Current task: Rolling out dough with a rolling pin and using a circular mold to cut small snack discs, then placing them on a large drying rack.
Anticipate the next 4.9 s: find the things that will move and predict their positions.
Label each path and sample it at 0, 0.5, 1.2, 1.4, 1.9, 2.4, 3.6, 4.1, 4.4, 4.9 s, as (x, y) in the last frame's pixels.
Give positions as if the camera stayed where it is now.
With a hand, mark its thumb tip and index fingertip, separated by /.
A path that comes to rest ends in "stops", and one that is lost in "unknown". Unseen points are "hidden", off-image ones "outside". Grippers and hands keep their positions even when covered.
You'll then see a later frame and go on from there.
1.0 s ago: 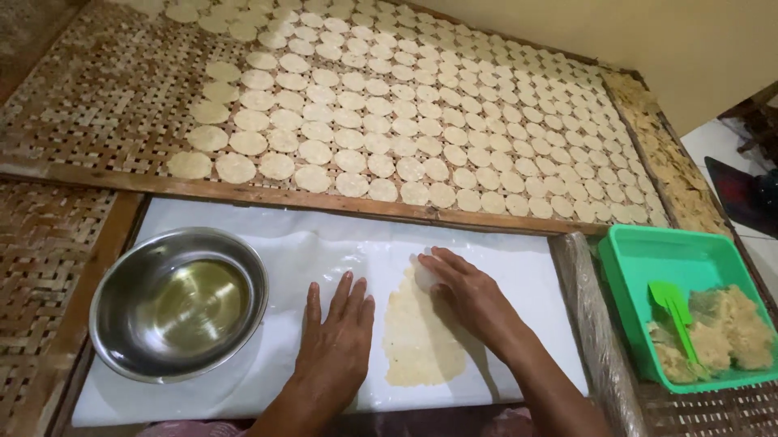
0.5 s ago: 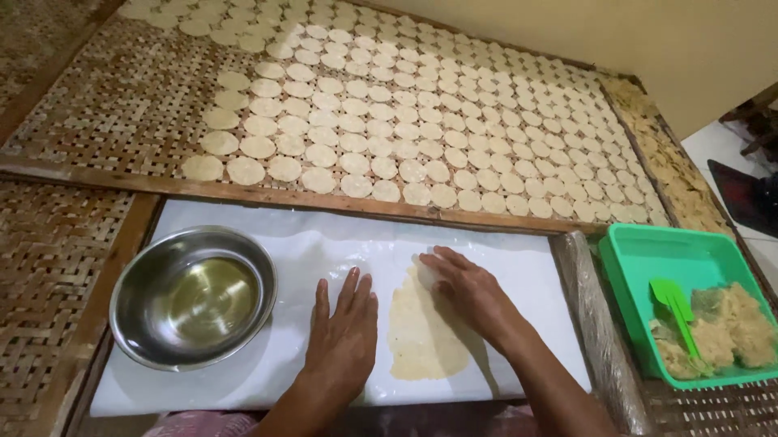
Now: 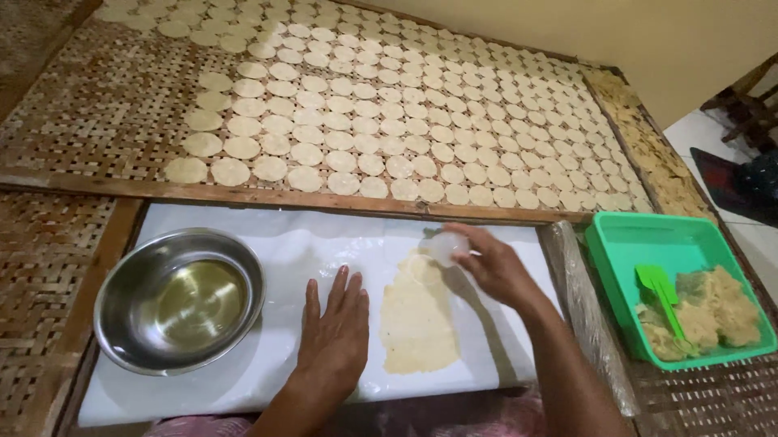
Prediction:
translucent round plastic mold: (447, 248) (442, 276) (405, 289) (406, 289) (409, 290) (408, 291) (478, 268) (442, 308) stops
right hand: (449, 274)/(439, 236) (447, 286)/(437, 252) (412, 309)/(394, 273) (415, 306)/(397, 273) (414, 307)/(396, 277) (411, 306)/(394, 273) (494, 281)/(494, 244) (446, 328)/(434, 285) (443, 335)/(427, 290) (442, 331)/(429, 293)

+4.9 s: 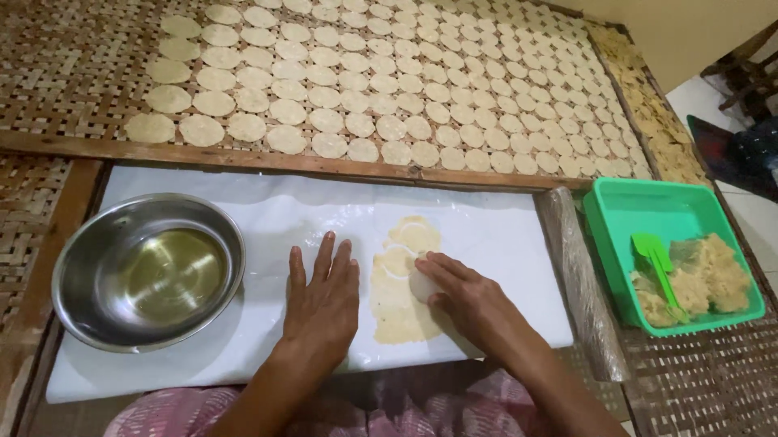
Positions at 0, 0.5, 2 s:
translucent round plastic mold: (428, 282) (427, 284) (392, 290)
right hand: (433, 303)/(420, 264) (435, 304)/(417, 265) (399, 311)/(382, 266)

